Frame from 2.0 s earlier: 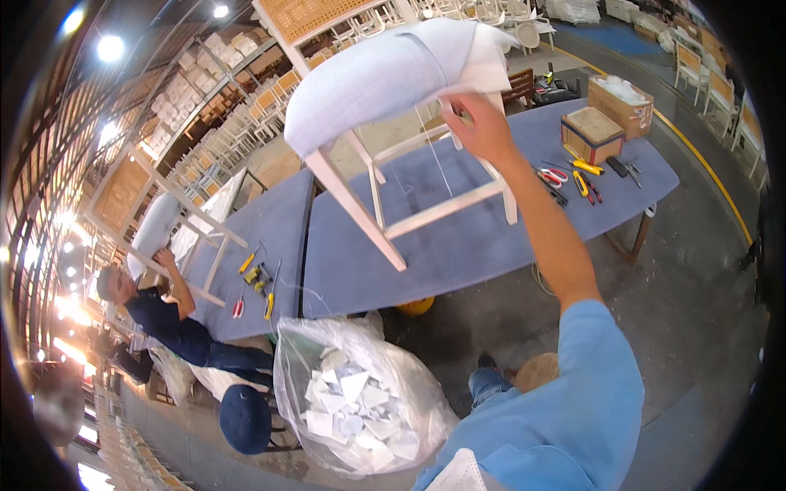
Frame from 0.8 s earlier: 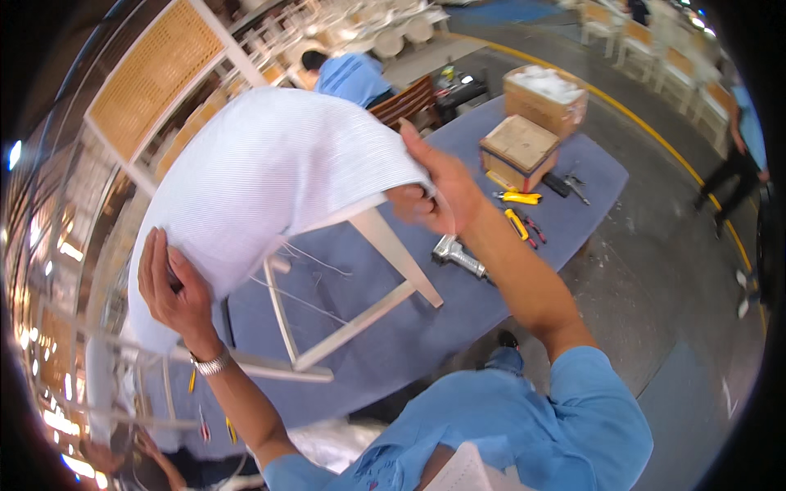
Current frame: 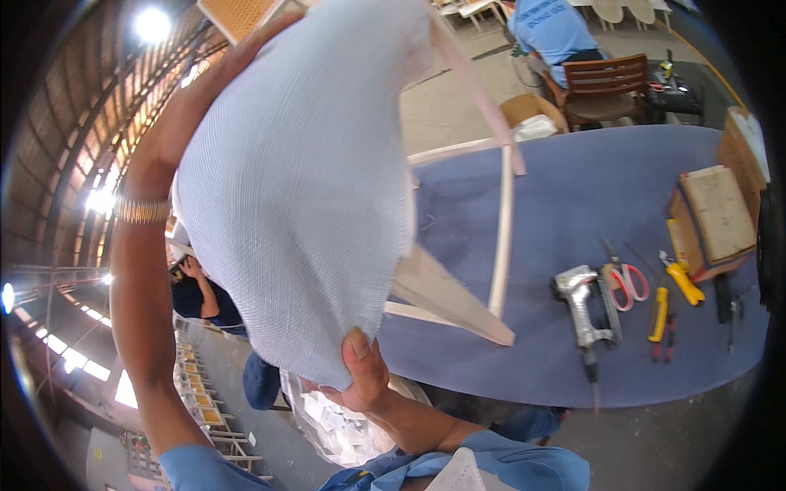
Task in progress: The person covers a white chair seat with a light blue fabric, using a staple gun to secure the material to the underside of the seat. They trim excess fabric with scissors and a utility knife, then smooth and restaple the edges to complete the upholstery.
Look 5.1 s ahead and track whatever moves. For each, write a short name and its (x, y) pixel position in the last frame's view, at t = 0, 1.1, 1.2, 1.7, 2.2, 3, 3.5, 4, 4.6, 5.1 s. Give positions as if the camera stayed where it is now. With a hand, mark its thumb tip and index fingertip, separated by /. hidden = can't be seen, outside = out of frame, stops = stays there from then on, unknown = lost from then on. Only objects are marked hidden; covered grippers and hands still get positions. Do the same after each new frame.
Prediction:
light blue seat fabric: (307, 184) (314, 165) (312, 167) (299, 176) (248, 181) (280, 171) (261, 175) (263, 170) (249, 195) (225, 198)
left hand: (264, 96)/(297, 28) (484, 280)/(480, 235) (472, 290)/(470, 245) (470, 302)/(469, 253) (473, 276)/(428, 228) (452, 264)/(430, 227) (452, 271)/(426, 236) (448, 264)/(420, 233) (420, 262)/(394, 236) (392, 221)/(387, 189)
right hand: (351, 337)/(308, 331) (442, 342)/(371, 366) (434, 346)/(366, 365) (393, 377)/(368, 394) (198, 167)/(210, 130) (209, 117)/(228, 97) (243, 240)/(188, 177) (332, 278)/(177, 168) (291, 232)/(207, 133) (254, 226)/(202, 103)

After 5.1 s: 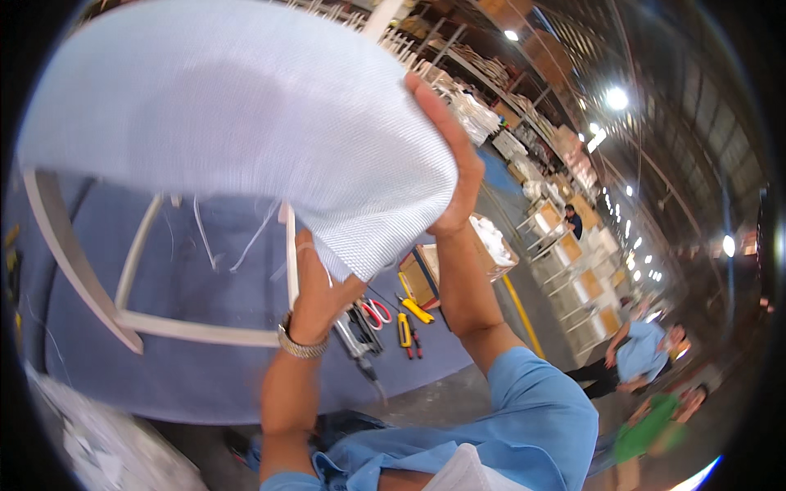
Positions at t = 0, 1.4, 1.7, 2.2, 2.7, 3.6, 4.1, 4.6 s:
light blue seat fabric: (252, 117) (278, 127) (272, 124) (262, 144) (247, 145) (271, 145) (301, 106) (326, 122)
silver pneumatic staple gun: (356, 336) (480, 286) (468, 296) (462, 293) (458, 292) (431, 317) (407, 345) (407, 345)
left hand: (386, 236)/(378, 214) (378, 225)/(366, 207) (383, 222)/(376, 208) (384, 226)/(379, 208) (382, 218)/(375, 202) (351, 229)/(344, 212) (323, 231)/(295, 201) (328, 236)/(289, 218)
right hand: (399, 205)/(427, 88) (453, 303)/(466, 262) (466, 307)/(477, 254) (464, 299)/(470, 253) (458, 293)/(462, 247) (432, 325)/(436, 278) (336, 287)/(323, 282) (373, 215)/(338, 254)

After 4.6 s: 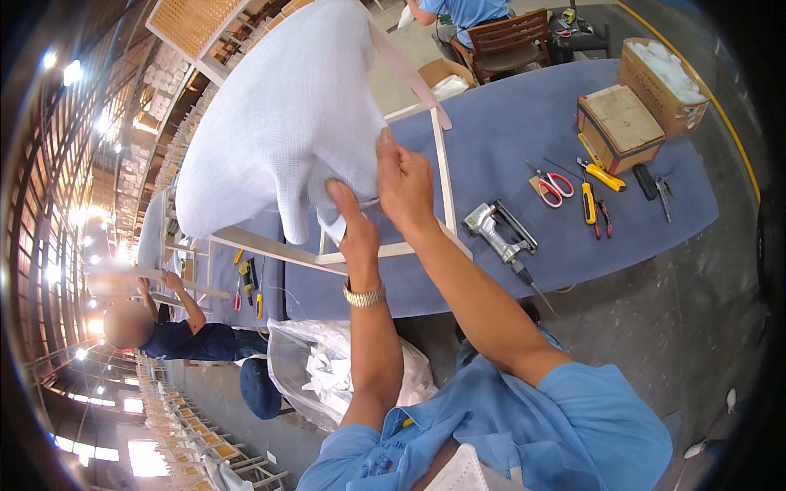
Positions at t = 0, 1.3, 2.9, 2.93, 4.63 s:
light blue seat fabric: (289, 123) (285, 129) (300, 110) (295, 116) (291, 131)
silver pneumatic staple gun: (501, 236) (463, 143) (547, 210) (547, 210) (413, 114)
left hand: (330, 187)/(338, 172) (366, 169)/(333, 166) (352, 162)/(321, 176) (351, 160)/(320, 173) (370, 184)/(352, 183)
right hand: (382, 136)/(384, 176) (455, 176)/(445, 137) (391, 141)/(379, 171) (379, 138)/(371, 174) (430, 171)/(393, 135)

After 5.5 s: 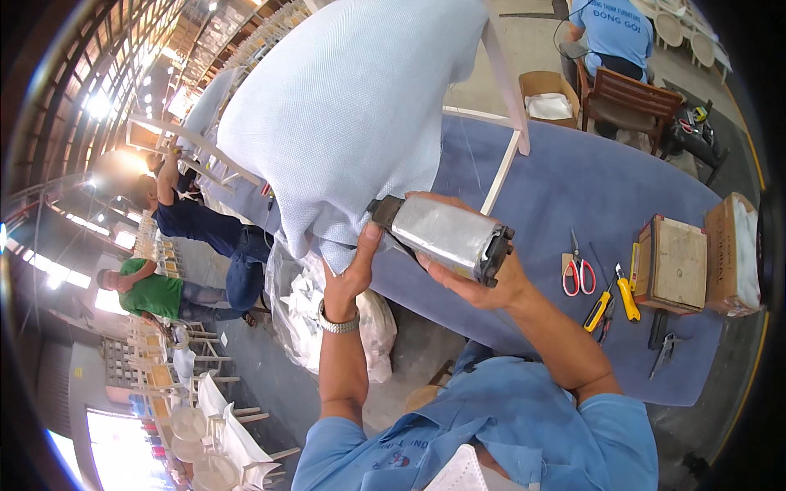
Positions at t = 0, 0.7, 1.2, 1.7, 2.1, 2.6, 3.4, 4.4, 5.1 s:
light blue seat fabric: (344, 123) (372, 89) (352, 143) (343, 148) (338, 137) (350, 116) (354, 91) (368, 96) (342, 94)
silver pneumatic staple gun: (442, 236) (538, 302) (528, 309) (528, 309) (528, 309) (528, 309) (528, 309) (528, 309) (546, 304)
red and white scissors: (577, 269) (577, 269) (581, 259) (457, 248) (437, 231) (538, 254) hidden (580, 257) (580, 257)
left hand: (373, 228)/(360, 205) (307, 209)/(315, 179) (397, 194)/(346, 191) (385, 209)/(352, 196) (380, 216)/(356, 202) (341, 205)/(373, 185) (405, 140)/(472, 147) (416, 162)/(471, 153) (361, 164)/(419, 146)
right hand: (429, 267)/(420, 206) (520, 306)/(525, 284) (583, 270)/(593, 247) (454, 297)/(435, 234) (430, 271)/(416, 221) (530, 263)/(540, 240) outside outside (551, 295)/(537, 294)

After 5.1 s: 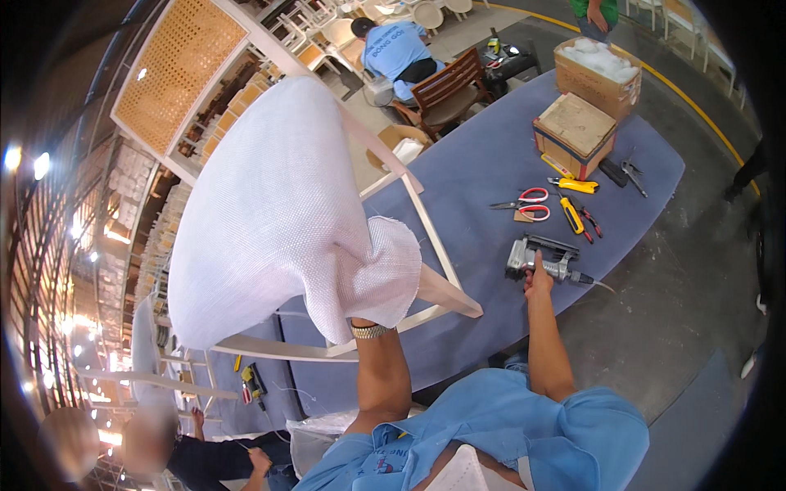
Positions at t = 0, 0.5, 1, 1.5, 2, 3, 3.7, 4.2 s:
light blue seat fabric: (276, 209) (293, 198) (294, 212) (292, 214) (289, 213) (296, 244) (281, 248) (280, 243)
silver pneumatic staple gun: (543, 260) (543, 251) (431, 179) (425, 187) (399, 161) (536, 264) stops
yellow-handled cutting pliers: (575, 185) (575, 185) (575, 185) (575, 185) (575, 185) (575, 185) (541, 158) (394, 199)
left hand: (332, 256)/(362, 211) (329, 260)/(359, 215) (316, 280)/(339, 230) (321, 275)/(338, 228) (316, 281)/(331, 231) (406, 281)/(423, 259) (375, 296)/(357, 283) (373, 256)/(371, 253)
right hand: (539, 252)/(531, 265) (529, 268)/(523, 241) (411, 231)/(395, 214) (412, 238)/(393, 227) (408, 211)/(384, 204) (551, 227)/(553, 222) (528, 148)/(520, 151) (410, 158)/(381, 178)

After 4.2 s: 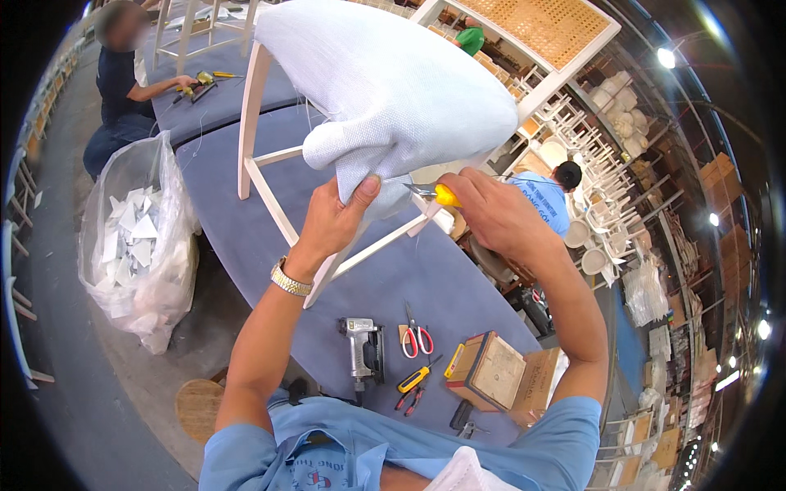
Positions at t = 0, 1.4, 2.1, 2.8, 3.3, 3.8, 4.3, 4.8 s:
light blue seat fabric: (387, 98) (390, 95) (354, 134) (397, 111) (405, 104) (404, 104) (426, 101) (428, 100)
red and white scissors: (414, 335) (414, 335) (414, 335) (446, 280) (443, 233) (421, 279) (368, 246) (363, 247)
yellow-handled cutting pliers: (440, 194) (481, 258) (467, 352) stops
left hand: (378, 182)/(371, 183) (354, 189)/(357, 181) (305, 207)/(376, 204) (335, 178)/(332, 183) (341, 178)/(338, 184) (322, 194)/(318, 206) (343, 200)/(326, 209) (324, 217)/(316, 216)
right hand: (465, 208)/(447, 184) (486, 272)/(480, 256) (427, 341)/(437, 332) (438, 319)/(426, 283) (426, 229)/(412, 249) (413, 297)/(397, 283) (359, 241)/(328, 235) (349, 251)/(330, 235)

